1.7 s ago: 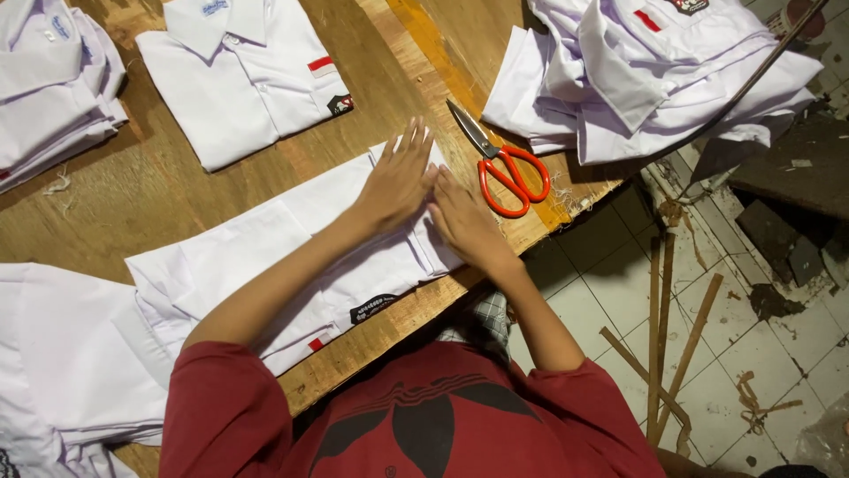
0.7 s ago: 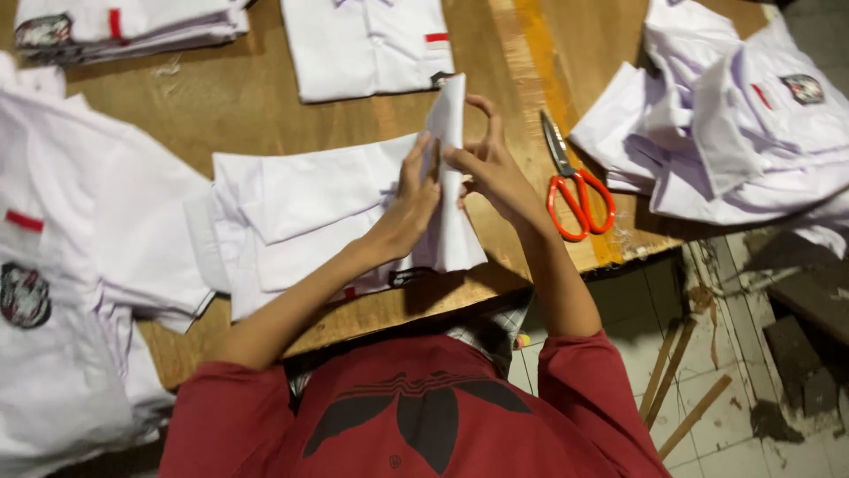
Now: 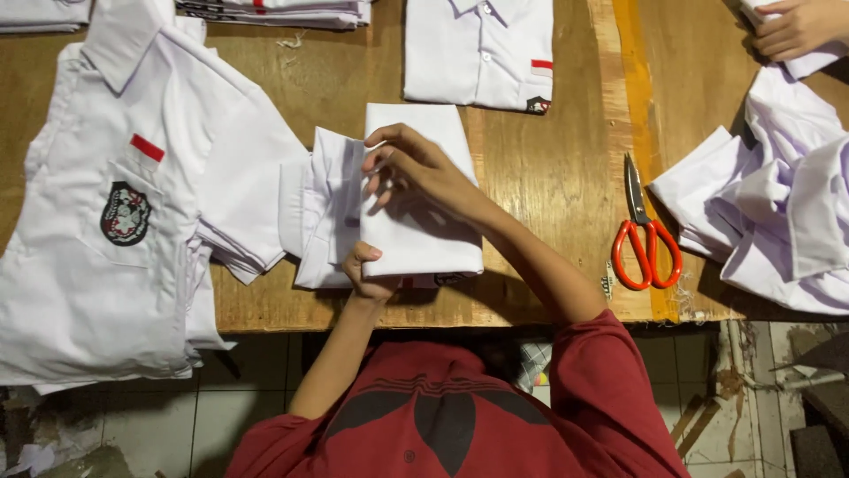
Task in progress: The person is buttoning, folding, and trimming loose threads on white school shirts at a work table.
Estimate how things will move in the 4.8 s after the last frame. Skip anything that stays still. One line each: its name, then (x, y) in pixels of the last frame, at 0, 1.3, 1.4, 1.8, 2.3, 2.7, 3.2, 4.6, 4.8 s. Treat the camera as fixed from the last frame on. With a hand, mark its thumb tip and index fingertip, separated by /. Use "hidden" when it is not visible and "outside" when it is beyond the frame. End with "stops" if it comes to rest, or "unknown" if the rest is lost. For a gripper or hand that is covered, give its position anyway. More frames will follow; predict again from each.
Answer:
white school shirt with badge: (391, 202) (373, 212) (372, 215) (389, 219) (478, 210) stops
left hand: (372, 249)/(387, 207) (333, 261)/(327, 252) (330, 265)/(319, 261) (336, 265)/(320, 256) (429, 146)/(412, 151) (435, 148)/(418, 164) (429, 148)/(418, 162) (408, 259)/(396, 254) (408, 254)/(395, 243)
right hand: (380, 149)/(361, 141) (339, 157)/(335, 124) (342, 165)/(340, 131) (367, 165)/(370, 141) (545, 174)/(552, 171) (551, 166)/(554, 168) (539, 169)/(544, 172) (417, 180)/(404, 152) (436, 166)/(416, 156)

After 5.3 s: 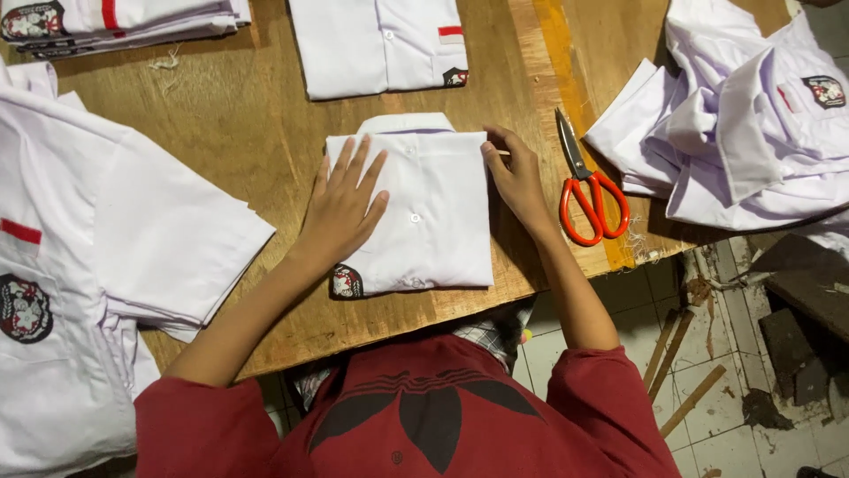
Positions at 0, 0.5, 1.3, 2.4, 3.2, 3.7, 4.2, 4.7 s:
white school shirt with badge: (411, 208) (409, 207) (406, 205) (410, 207) (410, 209) (386, 207) (409, 197) (406, 204)
left hand: (385, 194)/(386, 153) (380, 198)/(379, 156) (415, 180)/(421, 137) (386, 183)/(370, 135) (357, 208)/(330, 175) (428, 192)/(402, 138) (456, 233)/(462, 208) (338, 262)/(331, 253)
right hand: (485, 143)/(486, 124) (465, 141)/(479, 123) (440, 242)/(438, 204) (428, 171)/(431, 130) (426, 221)/(426, 193) (456, 175)/(411, 155) (511, 172)/(495, 163) (486, 243)/(490, 226)

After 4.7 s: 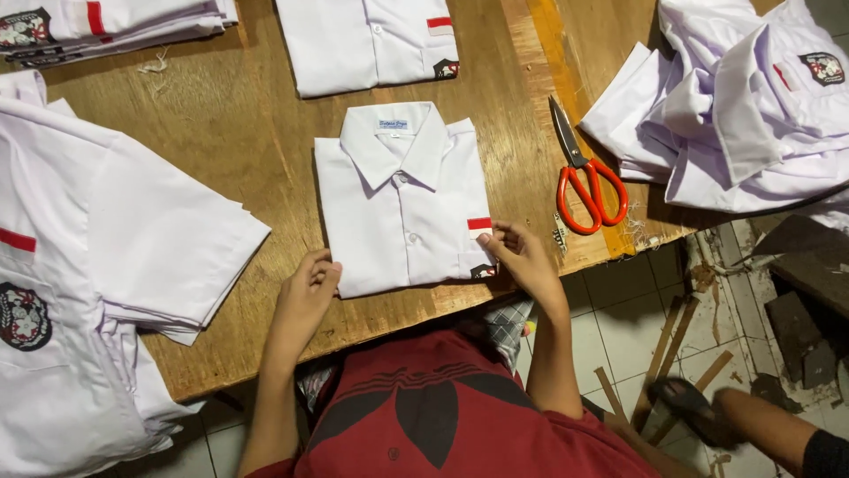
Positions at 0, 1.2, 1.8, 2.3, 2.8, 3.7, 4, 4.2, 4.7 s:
left hand: (336, 264)/(329, 255) (352, 267)/(334, 249) (350, 247)/(316, 227) (298, 223)/(298, 215) (328, 223)/(335, 232) (341, 158)/(323, 142) (342, 144)/(327, 125) (321, 134)/(328, 133) (317, 139)/(310, 131)
right hand: (484, 239)/(488, 223) (491, 234)/(499, 214) (490, 232)/(495, 214) (487, 232)/(494, 212) (488, 229)/(488, 214) (469, 128)/(473, 117) (454, 97)/(455, 110) (449, 96)/(449, 104) (454, 107)/(459, 108)

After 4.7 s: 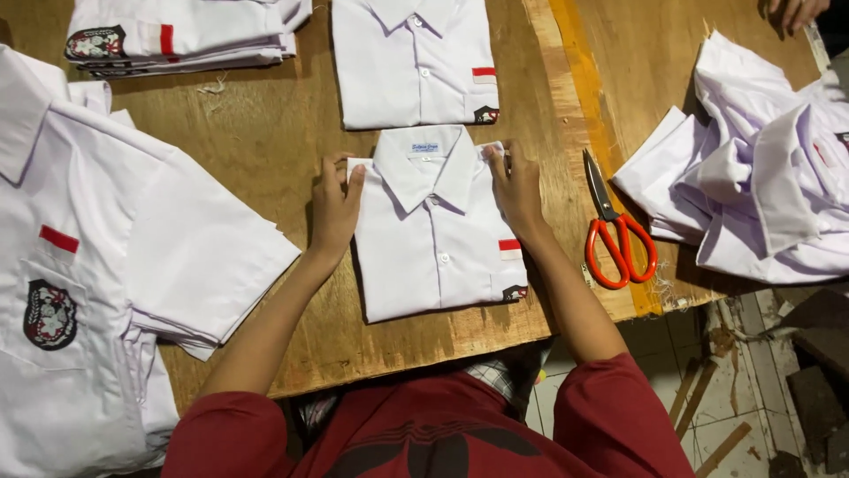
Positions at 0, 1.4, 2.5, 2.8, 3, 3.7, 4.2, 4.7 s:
left hand: (355, 168)/(348, 159) (420, 262)/(419, 213) (352, 251)/(330, 244) (371, 298)/(356, 284) (373, 309)/(360, 280) (363, 316)/(345, 291) (376, 299)/(338, 259) (409, 298)/(393, 251)
right hand: (489, 149)/(493, 150) (478, 241)/(474, 205) (520, 279)/(527, 267) (514, 292)/(518, 285) (517, 297)/(521, 279) (507, 306)/(518, 287) (502, 286)/(522, 258) (451, 276)/(466, 237)

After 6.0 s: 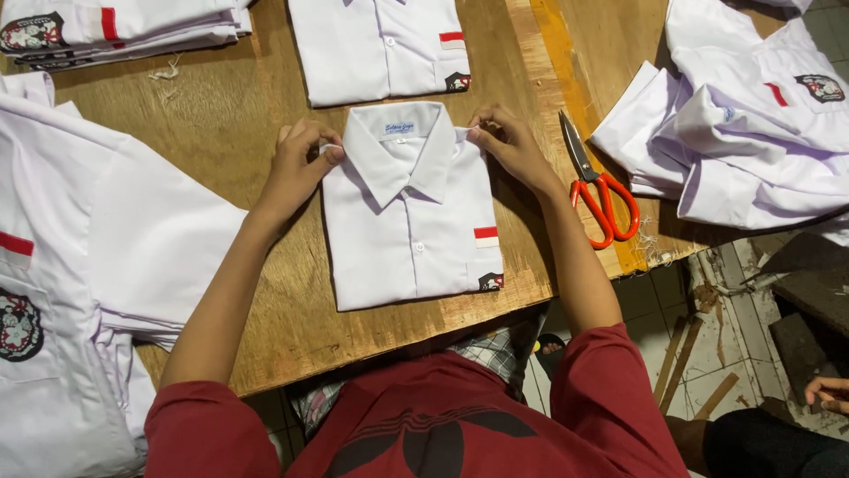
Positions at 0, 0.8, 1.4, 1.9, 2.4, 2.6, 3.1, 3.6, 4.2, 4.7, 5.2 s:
left hand: (347, 149)/(341, 146) (338, 139)/(335, 144) (336, 139)/(334, 148) (338, 138)/(335, 145) (344, 139)/(341, 143) (347, 147)/(337, 142) (331, 132)/(330, 135) (401, 201)/(389, 152) (379, 185)/(356, 164) (374, 175)/(355, 144) (381, 201)/(355, 150)
right hand: (465, 133)/(465, 124) (476, 123)/(468, 121) (468, 128)/(464, 136) (471, 139)/(471, 135) (471, 132)/(470, 137) (474, 137)/(474, 130) (481, 128)/(479, 124) (426, 191)/(428, 150) (401, 181)/(396, 160) (416, 181)/(411, 142) (446, 182)/(448, 142)

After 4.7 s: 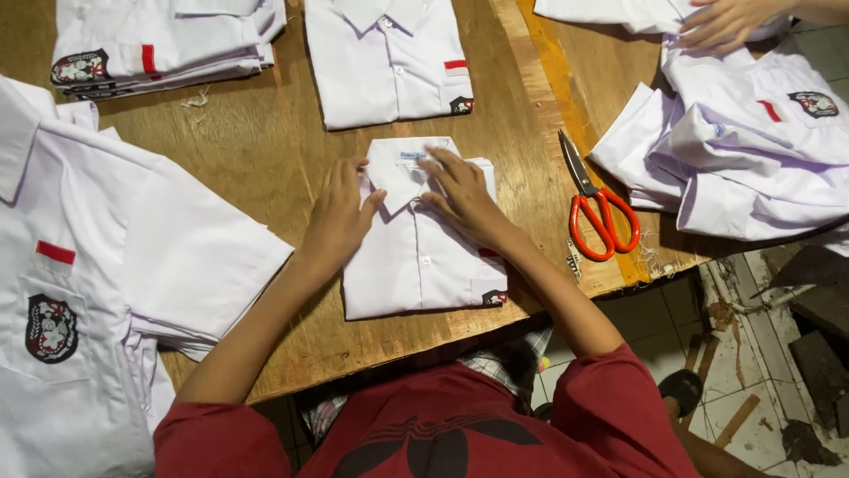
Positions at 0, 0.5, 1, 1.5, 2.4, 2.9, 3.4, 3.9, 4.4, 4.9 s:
white school shirt with badge: (421, 231) (421, 228) (419, 225) (420, 222) (392, 23) (391, 42) stops
left hand: (383, 191)/(366, 162) (390, 215)/(366, 168) (362, 223)/(338, 204) (363, 206)/(355, 188) (327, 25)/(316, 2) (333, 39)/(318, 19) (387, 38)/outside (401, 73)/(388, 38) (399, 201)/(393, 161) (248, 312)/(253, 302)
right hand: (423, 196)/(418, 161) (451, 197)/(453, 160) (475, 211)/(491, 202) (479, 216)/(483, 199) outside (445, 25)/outside (393, 32)/outside (410, 53)/(408, 24) (397, 184)/(384, 152) (289, 209)/(269, 198)

